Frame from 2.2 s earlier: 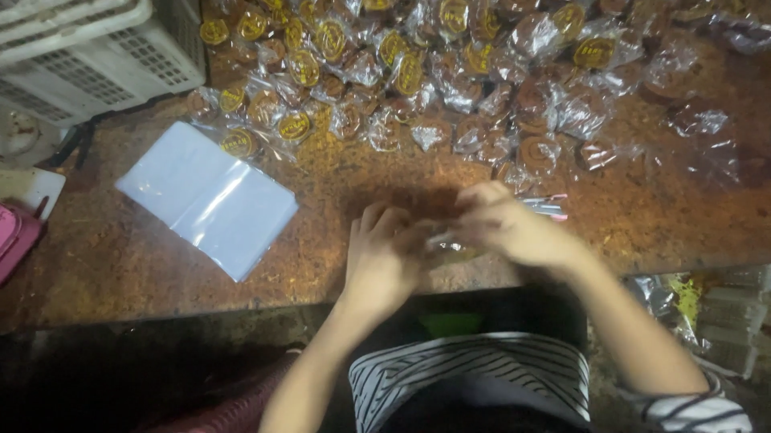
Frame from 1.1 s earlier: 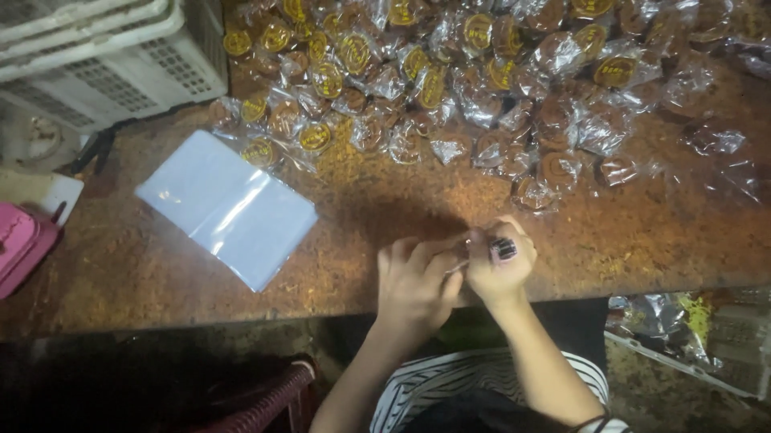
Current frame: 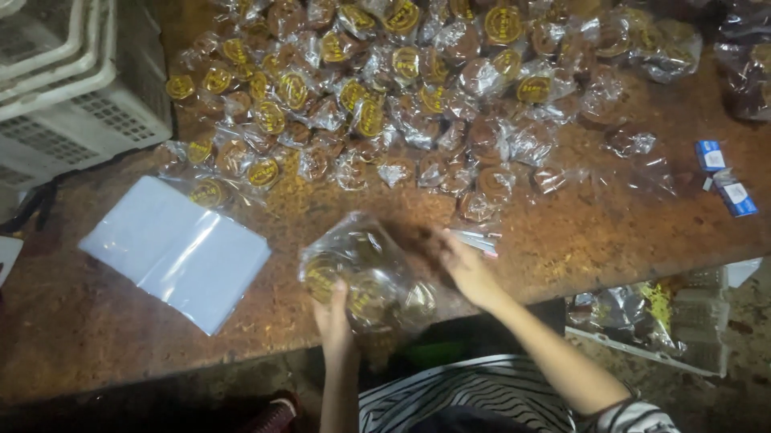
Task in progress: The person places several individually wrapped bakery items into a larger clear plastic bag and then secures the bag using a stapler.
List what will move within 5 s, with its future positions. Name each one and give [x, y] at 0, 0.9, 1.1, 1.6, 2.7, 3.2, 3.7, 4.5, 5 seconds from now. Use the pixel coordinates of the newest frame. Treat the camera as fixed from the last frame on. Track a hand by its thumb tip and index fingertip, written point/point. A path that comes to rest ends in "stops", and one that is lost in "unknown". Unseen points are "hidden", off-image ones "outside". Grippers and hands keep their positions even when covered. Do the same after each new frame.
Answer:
pink and silver stapler: [475, 242] [470, 241] [462, 237] [463, 236] [539, 219] stops
large clear plastic bag: hidden hidden hidden hidden [290, 274] [314, 252] [318, 278] [406, 226] [396, 252]
flat empty clear plastic bag: hidden hidden hidden hidden [231, 307] [260, 288] stops
wrapped round pastry with yellow label: [394, 172] [394, 172] [394, 172] [394, 172] [394, 172] [380, 183] [438, 225] [432, 269] [388, 260]
left hand: [344, 281]/[333, 272] [284, 294]/[247, 283] [283, 293]/[241, 281] [247, 284]/[245, 278] [285, 276]/[283, 280] [357, 246]/[350, 243] [385, 285]/[384, 285] [417, 277]/[420, 255] [441, 322]/[451, 305]
right hand: [443, 256]/[436, 237] [534, 175]/[524, 176] [475, 235]/[473, 224] [472, 243]/[467, 231] [423, 117]/[439, 106] [373, 198]/[383, 179] [422, 241]/[418, 214] [419, 246]/[425, 227] [388, 251]/[389, 237]

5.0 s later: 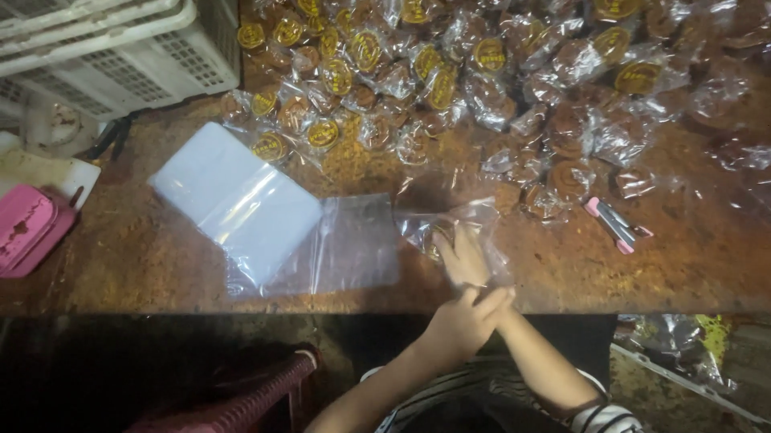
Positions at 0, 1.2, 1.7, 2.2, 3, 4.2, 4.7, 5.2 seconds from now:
large clear plastic bag: [452, 235] [442, 212] [446, 211] [446, 224] [439, 210] [434, 211] [450, 253] [454, 249]
wrapped round pastry with yellow label: [438, 241] hidden hidden [426, 212] stops
wrapped round pastry with yellow label: [442, 87] [442, 87] [442, 87] [487, 103] [575, 270] [482, 274] [435, 213] hidden
left hand: [488, 314]/[502, 298] [459, 228]/[443, 191] [461, 229]/[436, 185] [395, 126]/[377, 121] [470, 285]/[475, 271] [477, 284]/[489, 250] [520, 350]/[542, 331] [429, 196]/[425, 172]
right hand: [440, 231]/[442, 217] [454, 257]/[451, 254] [455, 113]/[437, 96] [490, 86]/[490, 98] [568, 269]/[561, 223] [484, 252]/[492, 234] [429, 230]/[447, 198] [439, 245]/[442, 199]

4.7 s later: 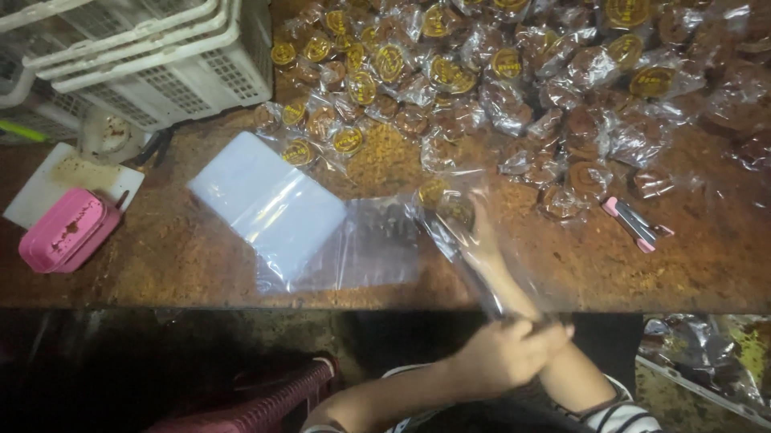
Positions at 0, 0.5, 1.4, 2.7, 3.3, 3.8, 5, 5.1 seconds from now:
large clear plastic bag: [470, 247] [473, 246] [477, 235] [466, 234] [475, 220] [475, 220] [455, 227] [458, 226]
wrapped round pastry with yellow label: [454, 210] hidden hidden hidden [443, 169] stops
wrapped round pastry with yellow label: [506, 64] [506, 64] [506, 64] [506, 64] [514, 72] [521, 81] [577, 340] [526, 313]
left hand: [540, 336]/[562, 316] [449, 194]/[444, 171] [483, 217]/[496, 189] [454, 182]/[469, 160] [456, 149]/[445, 114] [442, 131]/[451, 110] [497, 276]/[491, 282] [507, 277]/[496, 280]
right hand: [449, 226]/[466, 195] [458, 241]/[461, 196] [479, 237]/[485, 233] [461, 222]/[458, 213] [509, 82]/[489, 66] [517, 59]/[504, 73] [582, 316]/[527, 323] [535, 298]/[499, 297]

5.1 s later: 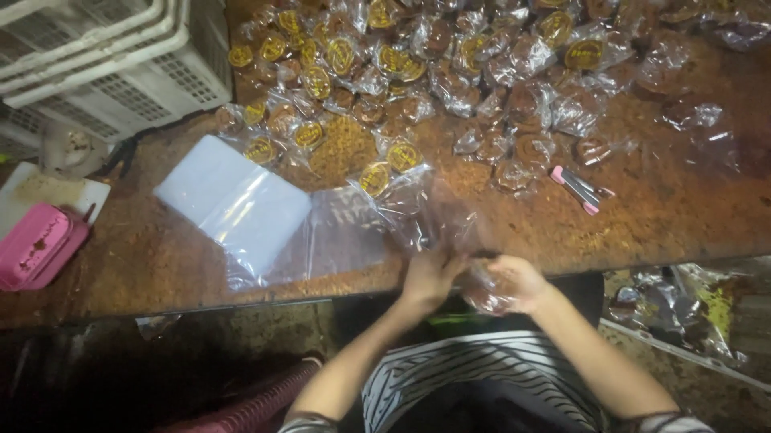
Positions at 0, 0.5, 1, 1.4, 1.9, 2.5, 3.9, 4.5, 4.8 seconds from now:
large clear plastic bag: [419, 210] [424, 212] [424, 213] [434, 209] [437, 221] [437, 221] [424, 207] [420, 208] [416, 209]
wrapped round pastry with yellow label: [488, 286] [408, 197] [400, 176] stops
wrapped round pastry with yellow label: hidden hidden hidden [464, 135] [464, 135] [473, 124] [481, 264] [433, 215] [419, 216]
left hand: [467, 254]/[459, 258] [476, 283]/[483, 279] [414, 194]/[423, 173] [418, 197]/[423, 181] [406, 142]/[411, 125] [396, 70]/[385, 71] [467, 269]/[470, 245] [455, 290]/[443, 290] [421, 249]/[417, 257]
right hand: [496, 272]/[464, 275] [432, 216]/[430, 206] [427, 227]/[438, 218] [409, 215]/[424, 212] [559, 219]/[525, 224] [462, 126]/[471, 118] [488, 241]/[473, 249] [429, 221]/[439, 208] [426, 221]/[437, 227]

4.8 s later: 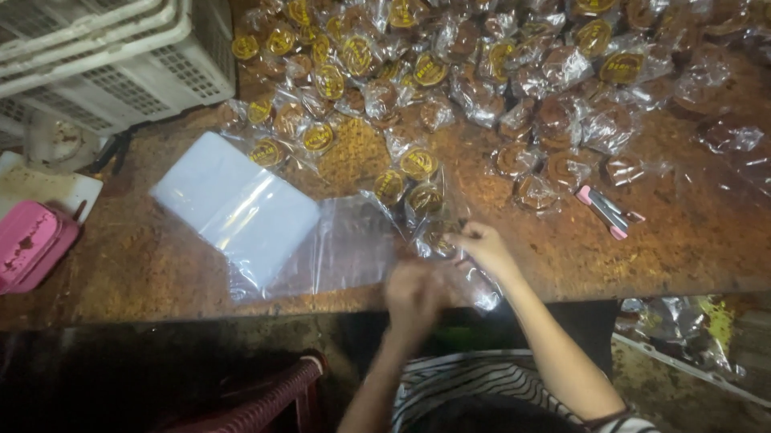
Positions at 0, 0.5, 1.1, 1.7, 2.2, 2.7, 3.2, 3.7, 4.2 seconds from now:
wrapped round pastry with yellow label: [440, 236] hidden hidden hidden [421, 218] [421, 218] [421, 218] [421, 218] hidden
wrapped round pastry with yellow label: hidden hidden hidden hidden hidden [542, 119] [561, 264] [475, 260] [476, 236]
left hand: [443, 274]/[439, 281] [467, 272]/[441, 209] [480, 277]/[443, 210] [480, 272]/[439, 212] [525, 295]/[536, 259] [490, 279]/[496, 279] [488, 270]/[493, 241] [490, 289]/[510, 265] [471, 228]/[476, 198]
right hand: [445, 239]/[457, 246] [452, 282]/[443, 270] [457, 235]/[449, 216] [459, 268]/[451, 260] [622, 67]/[623, 33] [527, 118]/[543, 107] [540, 267]/[509, 256] [483, 249]/[487, 244] [462, 243]/[492, 217]

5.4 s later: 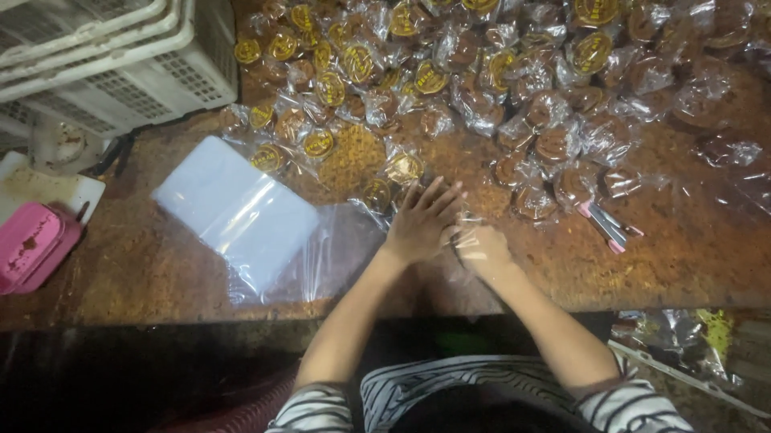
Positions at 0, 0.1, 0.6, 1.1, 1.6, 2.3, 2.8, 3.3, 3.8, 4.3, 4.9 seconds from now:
large clear plastic bag: [434, 220] [435, 224] [439, 226] [435, 221] [434, 222] [429, 177] [492, 237] [496, 230] [491, 220] [496, 231] [498, 231]
left hand: [461, 228]/[468, 195] [463, 229]/[469, 196] [440, 230]/[450, 201] [447, 238]/[447, 200] [451, 266]/[426, 221] [438, 233]/[368, 189] [474, 287]/[461, 241] [494, 241]/[486, 224] [462, 222]/[442, 171] [495, 247]/[494, 230] [486, 231]/[499, 208]
right hand: [457, 233]/[463, 243] [456, 232]/[462, 241] [436, 256]/[441, 251] [450, 243]/[453, 224] [441, 276]/[440, 273] [435, 210]/[440, 211] [508, 281]/[542, 202] [539, 212]/[558, 199] [514, 224]/[509, 236] [503, 225]/[498, 223] [510, 220]/[503, 206]

